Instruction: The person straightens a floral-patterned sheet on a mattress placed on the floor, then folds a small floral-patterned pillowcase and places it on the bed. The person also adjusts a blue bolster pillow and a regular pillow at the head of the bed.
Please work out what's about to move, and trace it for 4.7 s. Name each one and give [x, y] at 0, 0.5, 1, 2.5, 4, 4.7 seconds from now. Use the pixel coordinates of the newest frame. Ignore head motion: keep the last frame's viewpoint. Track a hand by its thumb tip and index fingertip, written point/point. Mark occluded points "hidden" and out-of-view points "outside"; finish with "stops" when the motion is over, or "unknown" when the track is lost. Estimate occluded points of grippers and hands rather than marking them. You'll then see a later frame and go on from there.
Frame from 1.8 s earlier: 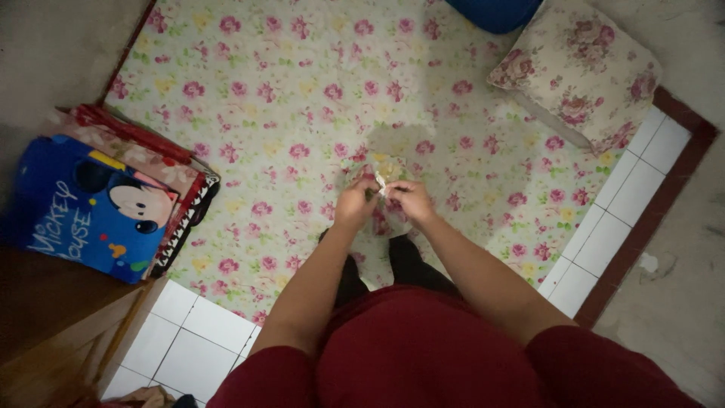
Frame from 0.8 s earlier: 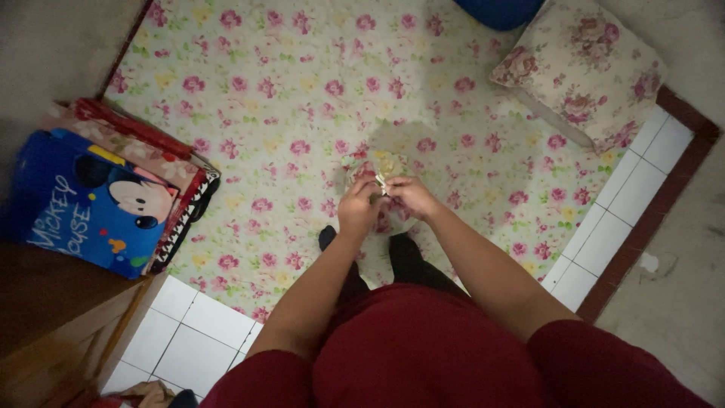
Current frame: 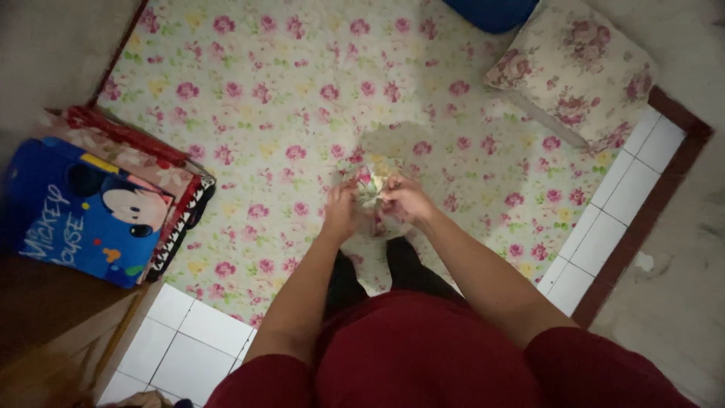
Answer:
floral bolster pillow: [376, 199] [384, 187] [390, 98] [429, 21] [349, 85] [364, 176]
left hand: [369, 215]/[358, 186] [378, 182]/[373, 170] [356, 109]/[348, 47] unknown
right hand: [387, 194]/[393, 187] [431, 157]/[428, 160] [420, 139]/[406, 150] [390, 133]/[359, 136] [350, 108]/[352, 81] [405, 109]/[399, 101]

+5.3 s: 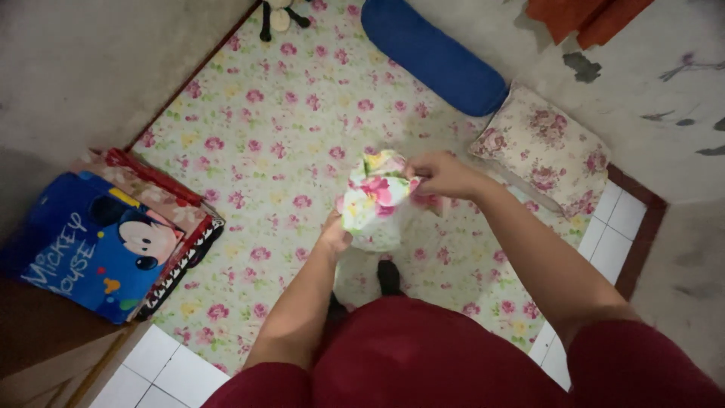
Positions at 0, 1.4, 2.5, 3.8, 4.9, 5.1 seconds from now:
left hand: [358, 205]/[361, 195] [378, 214]/[340, 152] [394, 173]/[398, 194] [298, 160]/[308, 168] [389, 166]/[397, 172] [378, 162]/[383, 165]
right hand: [417, 196]/[412, 189] [453, 136]/[443, 143] [409, 98]/[419, 93] [492, 152]/[486, 152] [401, 167]/[397, 172] [403, 182]/[399, 180]

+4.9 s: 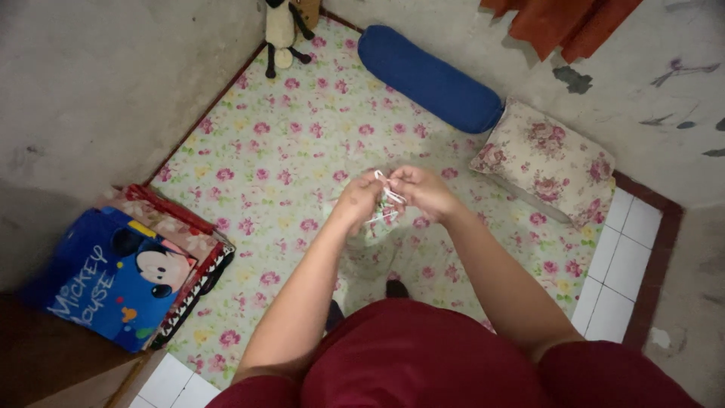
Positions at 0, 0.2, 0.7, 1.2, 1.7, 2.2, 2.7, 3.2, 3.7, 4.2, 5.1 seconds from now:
floral bolster pillow: [374, 230] [374, 234] [373, 235] [373, 234] [367, 216] [366, 225] [363, 224] [372, 234] [378, 236] stops
left hand: [381, 180]/[389, 185] [370, 176]/[375, 179] [378, 175]/[381, 181] [380, 183]/[385, 190] [324, 182]/[320, 196] [337, 205]/[331, 218] [353, 217]/[355, 227] [393, 207]/[394, 211] [398, 210]/[402, 216] [388, 205]/[389, 213] [389, 204]/[384, 204]
right hand: [391, 180]/[389, 185] [394, 194]/[390, 192] [386, 185]/[385, 185] [400, 178]/[394, 179] [448, 148]/[448, 152] [444, 176]/[447, 175] [425, 211]/[420, 207] [414, 217]/[414, 218] [404, 172]/[398, 178] [396, 210]/[395, 204] [394, 210]/[398, 204]

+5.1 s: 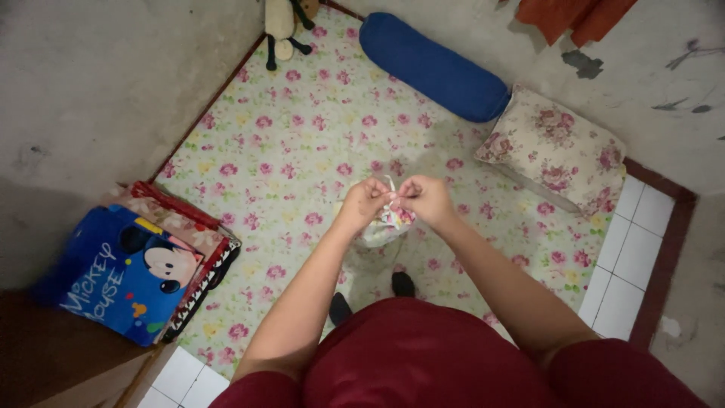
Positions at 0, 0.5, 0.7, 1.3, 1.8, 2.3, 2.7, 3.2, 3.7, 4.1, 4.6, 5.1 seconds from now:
floral bolster pillow: [383, 224] [381, 223] [382, 224] [382, 223] [381, 225] [380, 222] [380, 216] [380, 210] [372, 217] [348, 164] [280, 129] [253, 122]
left hand: [392, 196]/[386, 196] [391, 205]/[389, 199] [391, 204]/[389, 197] [391, 197]/[388, 193] [393, 198]/[390, 193] [399, 206]/[394, 196] [385, 206]/[383, 199] [380, 245]/[353, 187] [364, 226]/[362, 215] [290, 172]/[283, 126] [197, 133]/[200, 99] [146, 152]/[147, 128]
right hand: [397, 202]/[401, 196] [404, 201]/[397, 193] [405, 201]/[398, 193] [405, 197]/[400, 194] [409, 201]/[400, 198] [406, 201]/[397, 199] [408, 200]/[401, 195] [399, 187]/[401, 180] [383, 204]/[382, 196] [466, 194]/[459, 205] [436, 161]/[409, 179] [415, 170]/[403, 175]

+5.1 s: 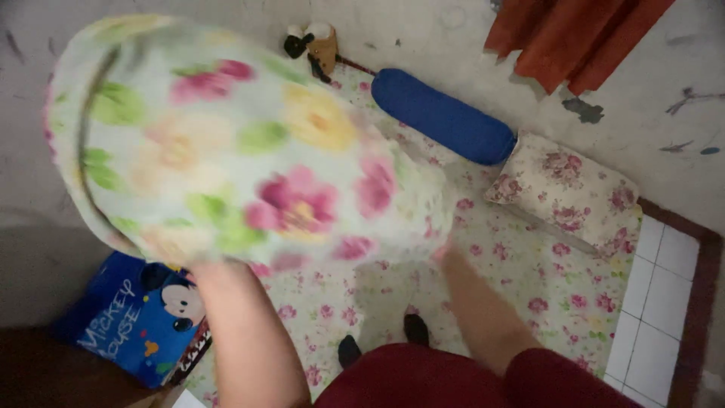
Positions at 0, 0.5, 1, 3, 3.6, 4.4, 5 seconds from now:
floral bolster pillow: [278, 170] [397, 141] [450, 156] [426, 148] [482, 105] [456, 93] [447, 101]
left hand: [183, 198]/[186, 178] [274, 251]/[290, 246] [290, 210]/[294, 208] [330, 235]/[364, 215] [328, 152]/[338, 142] [383, 71]/[379, 72] [417, 116]/[405, 111]
right hand: [429, 210]/[417, 215] [465, 82]/[477, 59] [446, 103]/[452, 91] [526, 29]/[551, 3] [667, 75]/outside [579, 119]/[589, 123] [486, 145]/[494, 149]

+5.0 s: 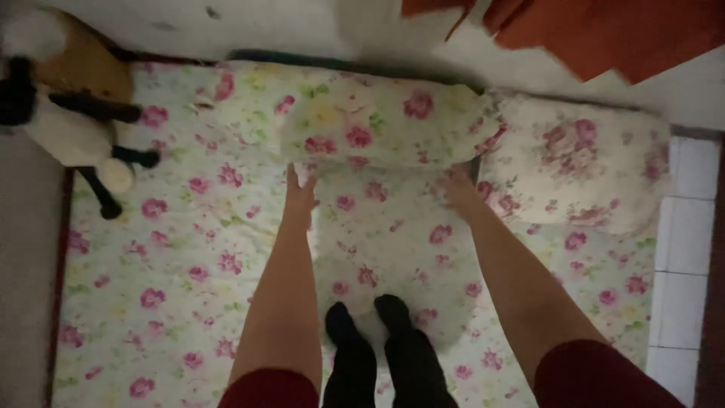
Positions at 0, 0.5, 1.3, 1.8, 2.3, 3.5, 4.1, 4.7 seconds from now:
floral bolster pillow: [351, 117] [351, 112] [356, 79] [348, 75] stops
blue bolster pillow: [328, 60] [328, 60] [328, 60] [341, 121] [348, 111] [345, 138] stops
left hand: [313, 174]/[289, 162] [262, 107]/[263, 109] [217, 74]/[204, 63] [243, 103]/[245, 103] [246, 113]/[248, 114] [324, 342]/[322, 331] outside outside
right hand: [440, 177]/[452, 166] [460, 116]/[481, 111] [465, 100]/[486, 75] [435, 117]/[431, 116] [446, 131]/[450, 129] [441, 291]/[447, 277] outside/[484, 398] outside

